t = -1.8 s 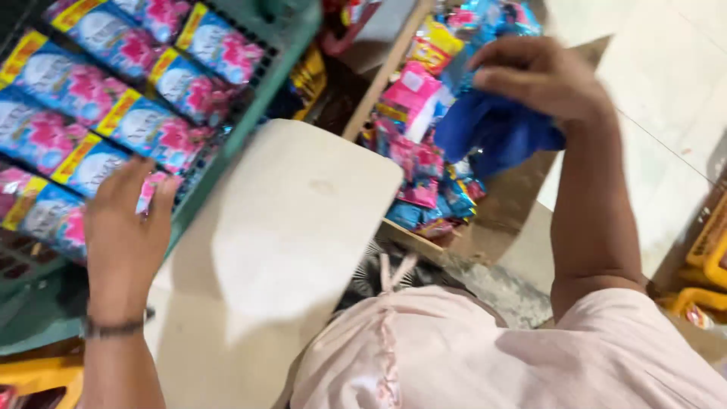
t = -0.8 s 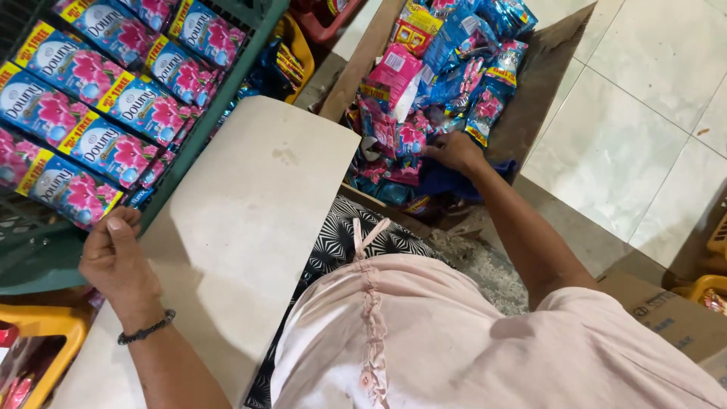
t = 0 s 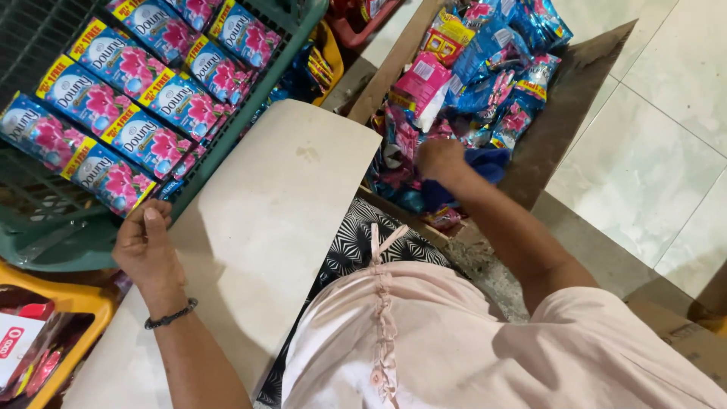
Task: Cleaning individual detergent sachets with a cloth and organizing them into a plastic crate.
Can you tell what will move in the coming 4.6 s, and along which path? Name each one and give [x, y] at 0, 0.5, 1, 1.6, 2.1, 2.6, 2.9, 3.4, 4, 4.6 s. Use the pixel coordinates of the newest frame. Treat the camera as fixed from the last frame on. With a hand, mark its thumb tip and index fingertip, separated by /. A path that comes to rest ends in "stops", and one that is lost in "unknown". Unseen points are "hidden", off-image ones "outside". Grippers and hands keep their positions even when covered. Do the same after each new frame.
blue cloth: [468, 176] [393, 177] [443, 146] [482, 133] [306, 156] [273, 298] [304, 229] [311, 227] [272, 216] [208, 248]
blue Downy sachet: hidden hidden [430, 106] [465, 87] [207, 213] [217, 250] [220, 194] [231, 205] [207, 208] [188, 211]
blue Downy sachet: hidden hidden hidden hidden hidden [177, 325] [219, 292] [211, 334] stops
left hand: [152, 211]/[157, 204] [160, 212]/[161, 203] [151, 216]/[155, 209] [160, 211]/[163, 208] [162, 235]/[217, 222] [175, 233]/[211, 191] [200, 241]/[226, 214] [224, 243]/[216, 221] [180, 222]/[211, 198] [122, 240]/[153, 192]
right hand: [425, 160]/[433, 163] [380, 134]/[379, 117] [450, 107]/[457, 119] [485, 94]/[491, 104] [245, 245]/[260, 243] [241, 310]/[208, 278] [257, 192]/[243, 175] [267, 185]/[258, 180] [244, 151]/[237, 136] [207, 303]/[185, 296]

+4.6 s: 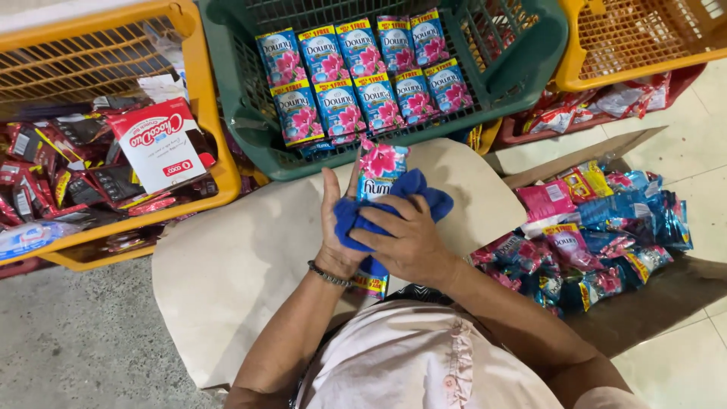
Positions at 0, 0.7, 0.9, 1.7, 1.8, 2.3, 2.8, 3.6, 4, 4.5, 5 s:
blue cloth: [392, 210] [358, 237] [354, 227] [378, 225] [385, 202] [422, 198] [427, 226] [481, 228] [479, 167] [463, 133] [449, 141]
blue Downy sachet: [379, 176] [365, 182] [358, 184] [339, 194] [341, 196] [346, 197] [358, 199] [370, 165] [427, 91] [420, 82] [414, 88]
left hand: [325, 165]/[369, 149] [332, 166]/[372, 163] [319, 172]/[365, 163] [298, 166]/[362, 148] [304, 176]/[360, 165] [297, 178]/[355, 163] [315, 180]/[356, 178] [332, 162]/[348, 157] [409, 71]/[409, 75] [399, 71]/[391, 74] [389, 68]/[392, 66]
right hand: [362, 247]/[346, 232] [353, 207]/[353, 186] [347, 221]/[334, 197] [365, 218]/[350, 210] [377, 191]/[363, 180] [418, 160]/[422, 160] [407, 189]/[406, 185] [459, 192]/[458, 193] [458, 124]/[457, 122] [441, 101]/[445, 102] [425, 118]/[438, 118]

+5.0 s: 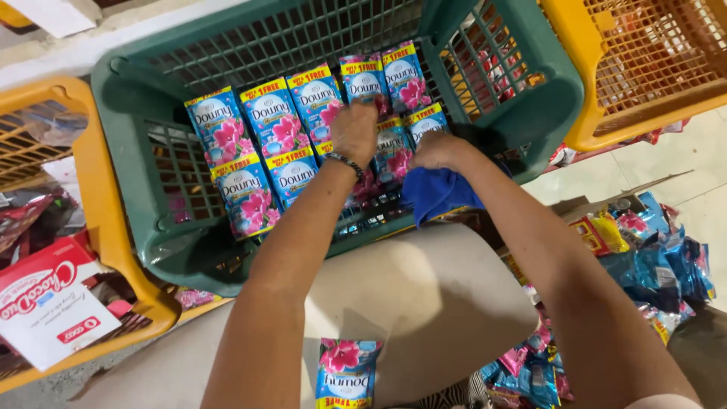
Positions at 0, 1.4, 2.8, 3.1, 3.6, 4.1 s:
blue cloth: [437, 193] [446, 217] outside [472, 383] [382, 379] outside
blue Downy sachet: [392, 151] [382, 170] stops
blue Downy sachet: [346, 374] [346, 374] outside outside [337, 336] [350, 349]
left hand: [362, 123]/[365, 117] [369, 121]/[369, 94] outside outside [311, 360]/[323, 346] [311, 355]/[359, 338]
right hand: [409, 168]/[422, 164] [412, 180]/[421, 185] [459, 387]/[451, 377] [498, 322]/[486, 312] [332, 373]/[324, 351] [340, 392]/[337, 374]

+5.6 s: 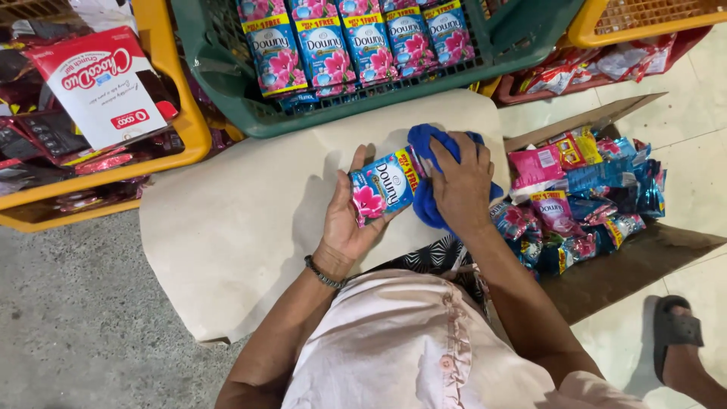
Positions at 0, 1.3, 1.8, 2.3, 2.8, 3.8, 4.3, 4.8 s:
blue cloth: [441, 176] [450, 192] [456, 189] [512, 229] [464, 166] [490, 84] [489, 85] [636, 136]
blue Downy sachet: [384, 186] [384, 208] [393, 222] [380, 172] [436, 69] outside stops
left hand: [336, 166]/[364, 146] [375, 215]/[376, 213] [389, 220]/[390, 204] [368, 153]/[374, 144] [417, 58]/[417, 56] [427, 17]/[424, 15] [431, 18]/[427, 12] [421, 78]/[420, 63]
right hand: [430, 163]/[428, 138] [437, 179]/[434, 161] [438, 178]/[436, 159] [514, 175]/[504, 201] [456, 112]/[457, 116] [476, 45]/[487, 51] [475, 43]/[488, 46] [653, 90]/[647, 77]

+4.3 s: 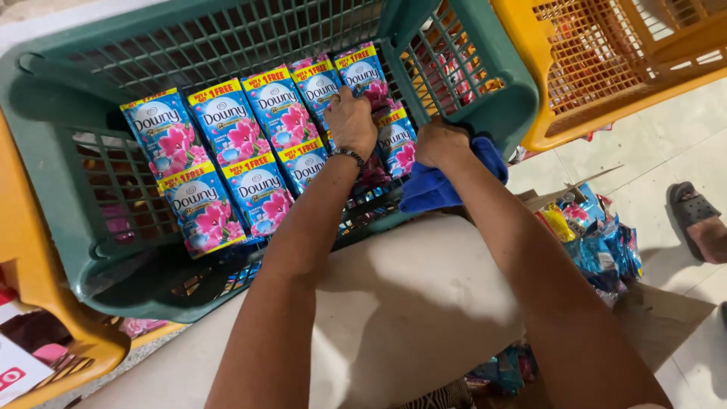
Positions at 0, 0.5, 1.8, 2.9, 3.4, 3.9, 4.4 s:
blue cloth: [443, 182] [619, 301] outside [337, 377] [328, 342] [294, 364] [307, 340]
blue Downy sachet: hidden hidden [597, 342] [292, 327] [287, 307] [266, 276] [282, 346]
left hand: [367, 118]/[362, 114] [363, 239]/[359, 220] [231, 318]/[227, 311] [270, 306]/[302, 300] [243, 306]/[294, 299] [247, 305]/[290, 290] [261, 308]/[294, 297]
right hand: [420, 144]/[434, 139] [629, 253]/[617, 232] [607, 368]/[601, 372] [279, 380]/[268, 355] [258, 370]/[257, 338] outside/[230, 380] [271, 345]/[257, 316]

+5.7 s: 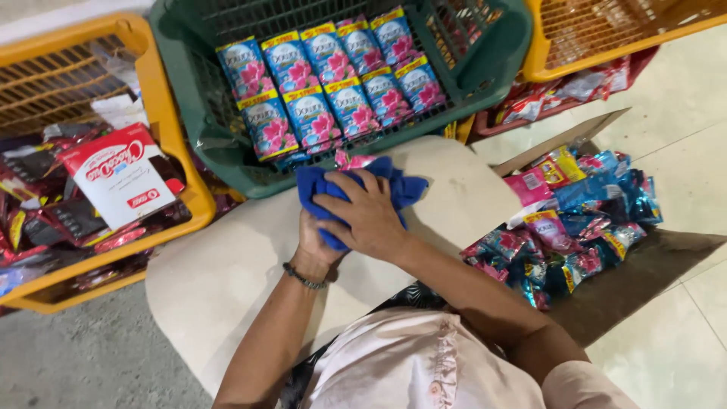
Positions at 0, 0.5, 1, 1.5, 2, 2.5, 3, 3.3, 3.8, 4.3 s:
blue cloth: [358, 195] [435, 161] [457, 210] [457, 222] [459, 116] [434, 83] [421, 80] [441, 56] [590, 159] [571, 162]
blue Downy sachet: [352, 162] [367, 204] [376, 231] [374, 192] [401, 59] [401, 42] [388, 30] [391, 29] outside outside
left hand: [311, 181]/[343, 172] [332, 186]/[368, 178] [328, 179]/[391, 208] [353, 177]/[360, 189] [390, 70]/[383, 81] [385, 45]/[377, 40] [372, 40]/[376, 35] [387, 44]/[386, 44] [388, 48]/[394, 38] [409, 131]/[411, 122]
right hand: [317, 225]/[314, 196] [426, 118]/[441, 140] [407, 204]/[407, 206] [421, 193]/[414, 194] [434, 74]/[437, 69] [415, 51]/[422, 55] [405, 51]/[413, 51] [426, 18]/[426, 19] [585, 128]/[577, 131] [534, 124]/[539, 128]

